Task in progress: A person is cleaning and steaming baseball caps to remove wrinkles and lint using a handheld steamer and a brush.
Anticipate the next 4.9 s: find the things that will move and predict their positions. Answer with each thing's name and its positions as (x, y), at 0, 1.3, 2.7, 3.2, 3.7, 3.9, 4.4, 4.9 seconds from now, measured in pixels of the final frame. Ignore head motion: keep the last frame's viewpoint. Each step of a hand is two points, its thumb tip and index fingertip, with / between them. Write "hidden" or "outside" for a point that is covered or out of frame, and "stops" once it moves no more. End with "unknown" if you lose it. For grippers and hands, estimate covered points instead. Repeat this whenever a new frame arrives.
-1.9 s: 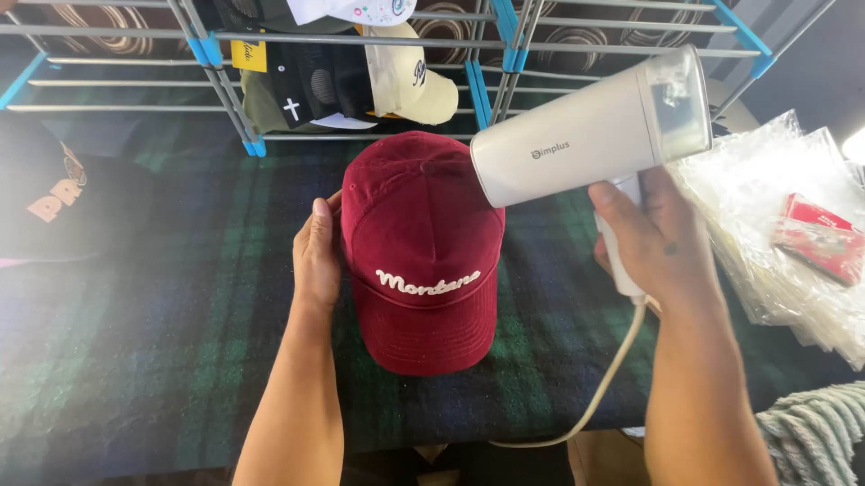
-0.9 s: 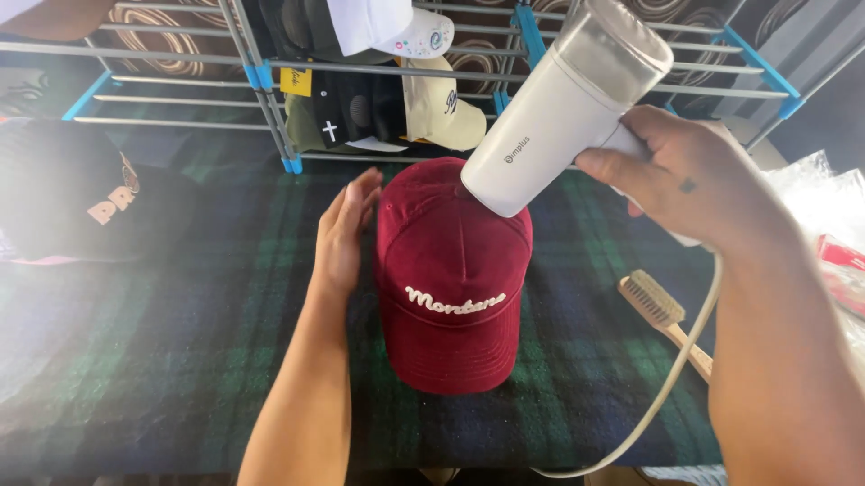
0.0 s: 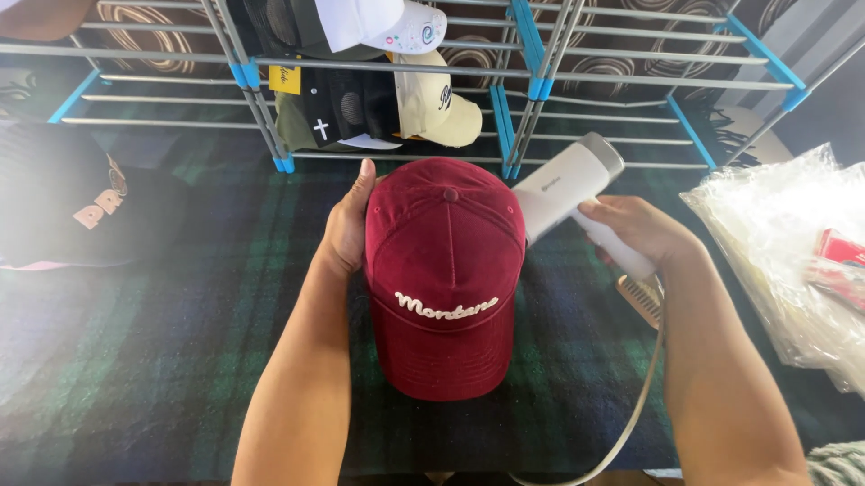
white handheld steamer: (568, 186) (609, 149) (597, 235) (609, 252) (635, 248) (621, 275) (579, 208) (604, 155)
left hand: (364, 173)/(400, 185) (370, 161)/(384, 207) (363, 161)/(383, 198) (364, 166)/(393, 195) (361, 169)/(392, 193) (362, 166)/(388, 197) (368, 161)/(382, 204) (375, 159)/(393, 206)
right hand: (579, 204)/(579, 225) (619, 191)/(614, 165) (604, 254)/(598, 271) (599, 275)/(594, 294) (637, 277)/(630, 294) (623, 303)/(609, 324) (585, 229)/(579, 245) (620, 202)/(615, 164)

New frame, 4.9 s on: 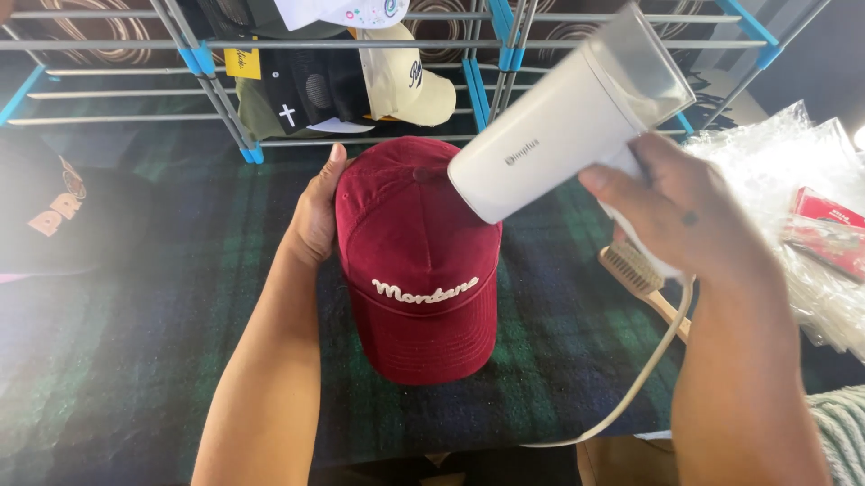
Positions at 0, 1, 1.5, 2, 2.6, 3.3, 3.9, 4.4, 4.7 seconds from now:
white handheld steamer: (574, 124) (583, 158) (579, 248) (491, 64) (499, 91) (590, 134) (468, 58) (494, 97) (524, 173)
left hand: (338, 144)/(362, 192) (328, 172)/(373, 186) (312, 196)/(363, 196) (319, 202)/(360, 198) (316, 199)/(359, 197) (375, 90)/(414, 149) (367, 110)/(423, 156) (325, 136)/(375, 165) (320, 175)/(364, 185)
right hand: (592, 173)/(587, 134) (596, 179)/(587, 201) (588, 277)/(594, 289) (525, 99)/(517, 78) (526, 104)/(526, 109) (604, 157)/(606, 167) (506, 79)/(490, 57) (515, 105)/(521, 115) (530, 191)/(533, 214)

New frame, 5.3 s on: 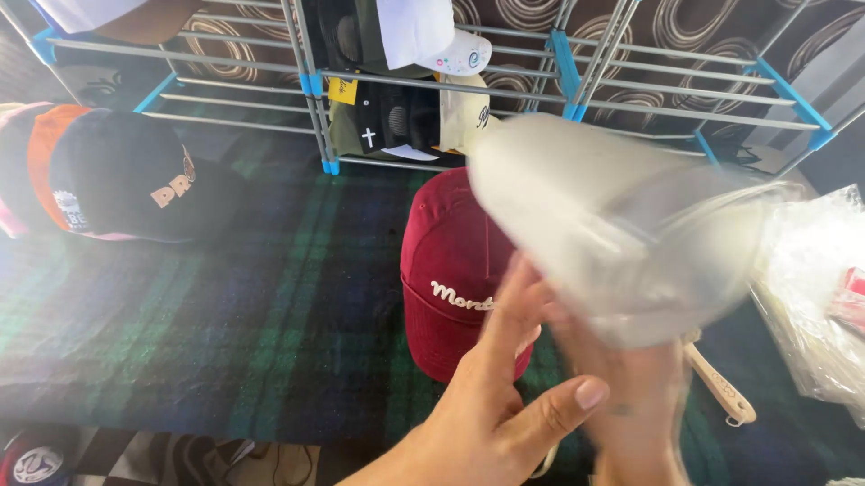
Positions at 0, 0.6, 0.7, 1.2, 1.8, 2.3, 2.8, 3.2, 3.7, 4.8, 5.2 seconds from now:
white handheld steamer: (615, 229) (353, 67) (396, 70) (494, 90) (403, 140) (354, 171) (469, 99) (387, 112) (341, 219) (335, 234) (328, 267)
left hand: (592, 381)/(551, 247) (351, 136)/(340, 131) (381, 124)/(376, 103) (454, 113)/(432, 103) (390, 167)/(374, 172) (344, 198)/(324, 196) (426, 127)/(416, 104) (375, 147)/(352, 152) (335, 249)/(327, 254) (343, 278)/(343, 291) (328, 307)/(326, 317)
right hand: (600, 282)/(605, 252) (470, 281)/(466, 253) (561, 239)/(554, 226) (562, 244)/(554, 243) (555, 244)/(540, 247) (554, 241)/(538, 246) (553, 246)/(538, 258) (554, 244)/(538, 247) (553, 241)/(535, 239) (552, 252)/(534, 243) (553, 254)/(534, 245)

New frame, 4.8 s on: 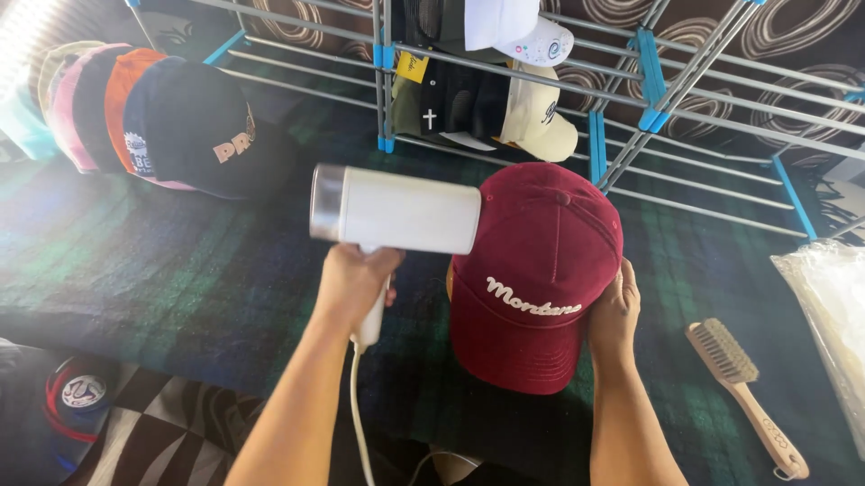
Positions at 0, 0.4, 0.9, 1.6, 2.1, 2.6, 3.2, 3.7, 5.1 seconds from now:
white handheld steamer: (393, 213) (380, 246) (397, 189) (387, 180) (381, 252) (506, 109) (392, 213) (431, 122) (460, 72)
left hand: (396, 260)/(393, 273) (376, 286)/(372, 296) (397, 239)/(387, 255) (390, 235)/(376, 256) (380, 291)/(374, 304) (468, 161)/(444, 155) (391, 262)/(379, 286) (425, 178)/(398, 179) (427, 115)/(413, 117)
right hand: (614, 265)/(594, 253) (614, 267)/(594, 254) (611, 267)/(593, 252) (614, 265)/(594, 253) (614, 268)/(590, 257) (611, 266)/(590, 258) (616, 267)/(595, 256) (620, 263)/(594, 267) (618, 262)/(587, 271)

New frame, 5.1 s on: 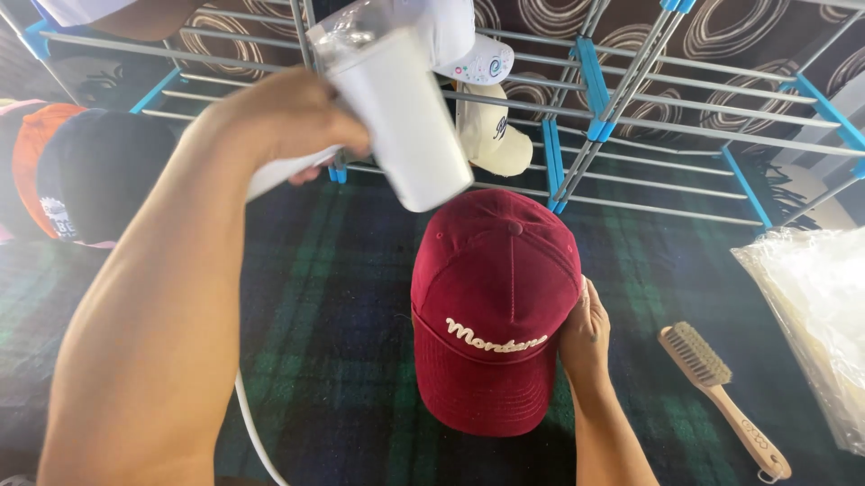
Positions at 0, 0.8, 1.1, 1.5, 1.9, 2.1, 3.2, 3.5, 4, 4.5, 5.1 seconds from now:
white handheld steamer: (387, 108) (418, 96) (495, 152) (409, 272) (342, 373) (516, 219) (777, 428) (782, 304) (645, 167) (685, 286) (705, 180)
left hand: (357, 156)/(344, 159) (387, 123)/(359, 122) (426, 202)/(416, 168) (393, 342)/(354, 311) (349, 435)/(294, 362) (441, 316)/(423, 282) outside/(687, 456) (457, 417)/(411, 372) (423, 366)/(415, 338) stops
right hand: (581, 279)/(552, 291) (582, 278)/(553, 292) (579, 276)/(549, 305) (583, 280)/(561, 314) (611, 346)/(591, 326) (583, 353)/(569, 339) (696, 458)/(628, 425) (724, 361)/(779, 262) (648, 234)/(627, 195) (674, 330)/(669, 334) (697, 238)/(694, 204)

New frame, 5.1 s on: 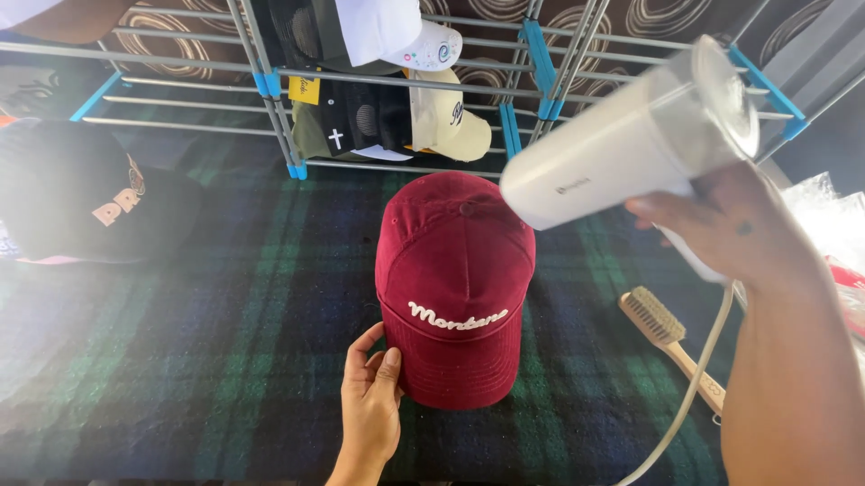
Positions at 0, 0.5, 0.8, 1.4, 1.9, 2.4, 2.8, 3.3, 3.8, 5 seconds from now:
white handheld steamer: (635, 146) (511, 100) (531, 152) (614, 131) (588, 139) (617, 291) (631, 213) (640, 275) (611, 165) (564, 117)
right hand: (631, 200)/(629, 169) (527, 101)/(542, 124) (553, 156)/(548, 182) (636, 150)/(621, 170) (600, 180)/(623, 190) (623, 318)/(619, 304) (634, 251)/(620, 225) (642, 314)/(643, 300) (619, 209)/(616, 219) (583, 139)/(586, 136)

